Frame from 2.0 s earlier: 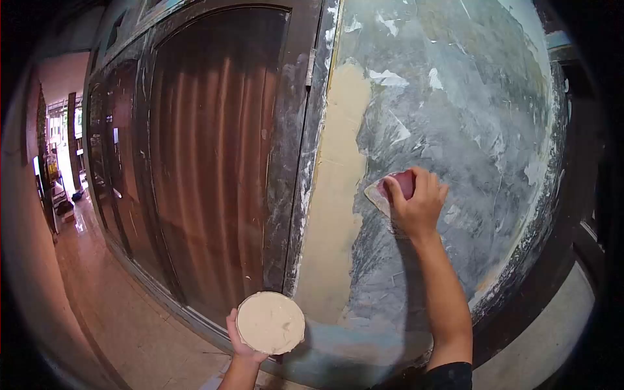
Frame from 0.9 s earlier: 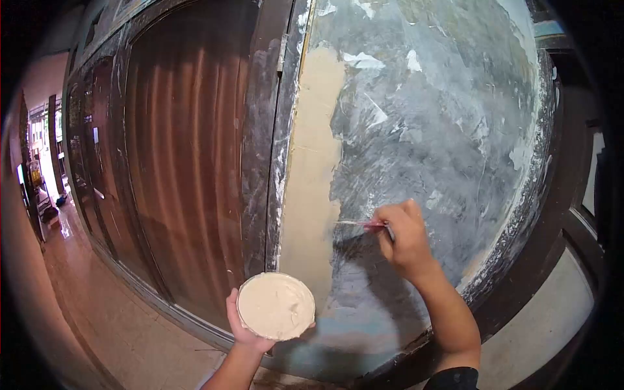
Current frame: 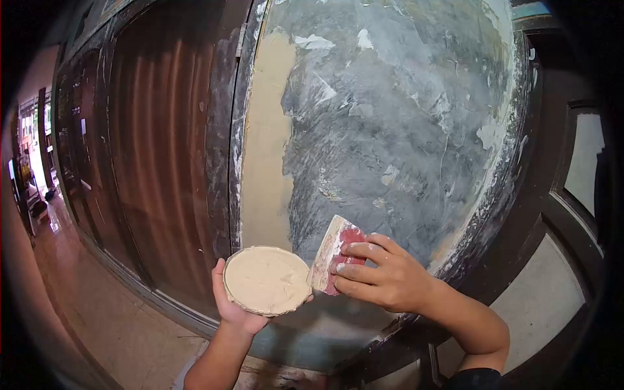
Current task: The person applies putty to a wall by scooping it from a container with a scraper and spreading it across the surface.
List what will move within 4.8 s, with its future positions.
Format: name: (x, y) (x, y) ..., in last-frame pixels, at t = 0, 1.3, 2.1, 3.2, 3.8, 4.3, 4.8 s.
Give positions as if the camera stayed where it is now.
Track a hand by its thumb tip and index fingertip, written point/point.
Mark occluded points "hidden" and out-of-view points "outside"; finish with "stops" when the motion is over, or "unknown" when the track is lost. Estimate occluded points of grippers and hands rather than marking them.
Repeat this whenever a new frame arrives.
round container of beige putty: (268, 281) (255, 265) (214, 261) (217, 268) (214, 270) (217, 270) (221, 272)
red plastic putty scraper: (336, 255) (303, 211) (301, 154) (300, 153) (305, 141) (301, 158) (322, 115)
left hand: (217, 257)/(273, 246) (213, 241)/(262, 233) (176, 245)/(210, 232) (180, 255)/(211, 242) (173, 256)/(204, 241) (177, 256)/(210, 241) (180, 257)/(214, 243)
right hand: (354, 291)/(340, 280) (326, 219)/(313, 212) (292, 147)/(310, 131) (289, 150)/(307, 133) (296, 129)/(318, 117) (289, 150)/(312, 136) (323, 98)/(344, 95)

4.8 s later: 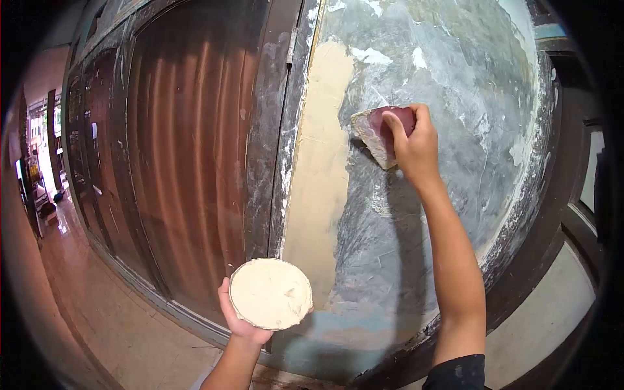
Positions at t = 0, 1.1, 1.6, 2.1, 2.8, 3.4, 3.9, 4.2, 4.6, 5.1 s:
round container of beige putty: (270, 293) (273, 286) (282, 291) (291, 296) (267, 295) (264, 292) (265, 292) (262, 295) (254, 301) (264, 298)
red plastic putty scraper: (382, 133) (341, 277) (333, 275) (365, 207) (348, 225) (346, 225) (355, 200) (342, 222) (339, 236) (351, 232)
left hand: (224, 279)/(262, 263) (224, 266)/(265, 253) unknown
right hand: (386, 115)/(402, 113) (356, 307)/(333, 296) (352, 302)/(336, 291) (378, 210)/(376, 196) (342, 224)/(358, 212) (342, 219)/(359, 205) (345, 201)/(362, 189) (335, 220)/(349, 206) (334, 234)/(347, 221) (362, 233)/(366, 222)

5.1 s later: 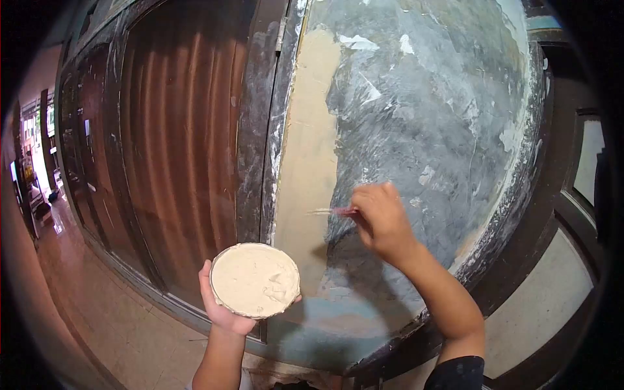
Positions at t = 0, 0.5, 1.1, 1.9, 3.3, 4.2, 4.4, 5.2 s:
round container of beige putty: (254, 280) (270, 269) (280, 270) (266, 277) (248, 251) (237, 267) (230, 271) (230, 282)
red plastic putty scraper: (339, 212) (334, 260) (336, 270) (357, 186) (351, 77) (344, 86) (355, 74) (359, 58)
left hand: (203, 261)/(244, 244) (223, 246)/(267, 234) (239, 248)/(281, 240) (221, 257)/(263, 246) (204, 240)/(240, 224) (188, 258)/(223, 238) (182, 263)/(217, 242) (182, 273)/(218, 251)
right hand: (351, 213)/(354, 201) (355, 290)/(341, 279) (353, 303)/(340, 290) (371, 181)/(370, 168) (337, 68)/(361, 59) (332, 78)/(356, 67) (348, 56)/(372, 53) (350, 36)/(378, 39)

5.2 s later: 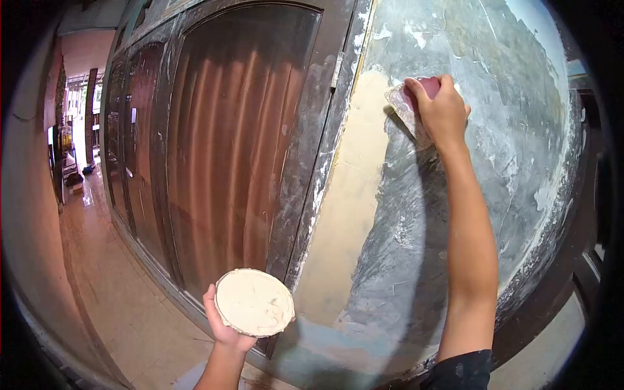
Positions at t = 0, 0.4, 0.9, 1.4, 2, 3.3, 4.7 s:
round container of beige putty: (253, 302) (283, 308) (291, 321) (295, 313) (310, 307) (289, 291) (270, 275)
red plastic putty scraper: (410, 105) (343, 265) (360, 277) (368, 291) (369, 296) (413, 87) (389, 52)
left hand: (210, 286)/(249, 273) (236, 288)/(278, 276) (244, 298)/(291, 287) (243, 288)/(294, 276) (264, 282)/(312, 271) (244, 270)/(284, 258) (224, 257)/(261, 244)
right hand: (404, 83)/(430, 86) (329, 245)/(340, 240) (360, 264)/(368, 256) (374, 326)/(360, 315) (377, 334)/(365, 322) (404, 69)/(425, 63) (380, 39)/(401, 33)

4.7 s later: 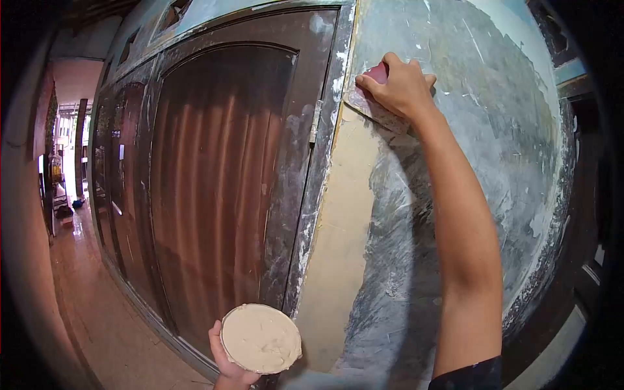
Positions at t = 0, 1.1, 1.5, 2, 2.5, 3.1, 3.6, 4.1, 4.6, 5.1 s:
round container of beige putty: (260, 338) (245, 341) (246, 344) (244, 345) (247, 351) (257, 364) outside outside outside outside
red plastic putty scraper: (371, 95) (374, 94) (398, 95) (376, 121) (382, 101) (367, 187) (346, 367) (348, 384) outside outside
left hand: (213, 322)/(249, 308) (196, 326)/(234, 313) (200, 329)/(237, 317) (196, 330)/(232, 316) (198, 336)/(235, 322) (208, 350)/(246, 335) (240, 382)/(281, 370) (247, 382)/(287, 373) (254, 374)/(300, 374) (251, 372)/(293, 377)
right hand: (361, 81)/(383, 71) (363, 79)/(391, 70) (386, 74)/(413, 71) (361, 103)/(389, 89) (371, 78)/(399, 75) (362, 154)/(381, 148) (337, 353)/(347, 348) outside/(352, 388) outside outside

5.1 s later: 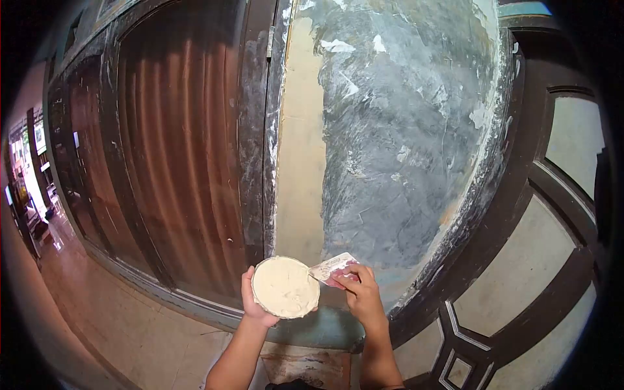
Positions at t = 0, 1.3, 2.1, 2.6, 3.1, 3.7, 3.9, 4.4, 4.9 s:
round container of beige putty: (286, 287) (243, 244) (244, 239) (246, 239) (245, 241) (244, 243) (240, 247) (233, 249) (257, 260)
red plastic putty scraper: (334, 270) (340, 25) (342, 21) (336, 41) (348, 21) (339, 24) (333, 26) (370, 25) (305, 229)
left hand: (251, 266)/(287, 262) (206, 236)/(229, 226) (209, 233)/(235, 218) (210, 232)/(237, 217) (208, 234)/(234, 218) (206, 239)/(233, 222) (202, 241)/(227, 225) (195, 242)/(225, 225) (217, 245)/(254, 232)
right hand: (346, 287)/(334, 276) (329, 14)/(351, 7) (330, 13)/(353, 5) (321, 36)/(340, 23) (336, 9)/(360, 5) (329, 11)/(355, 9) (322, 9)/(347, 8) (371, 3)/(391, 18) (294, 207)/(299, 211)

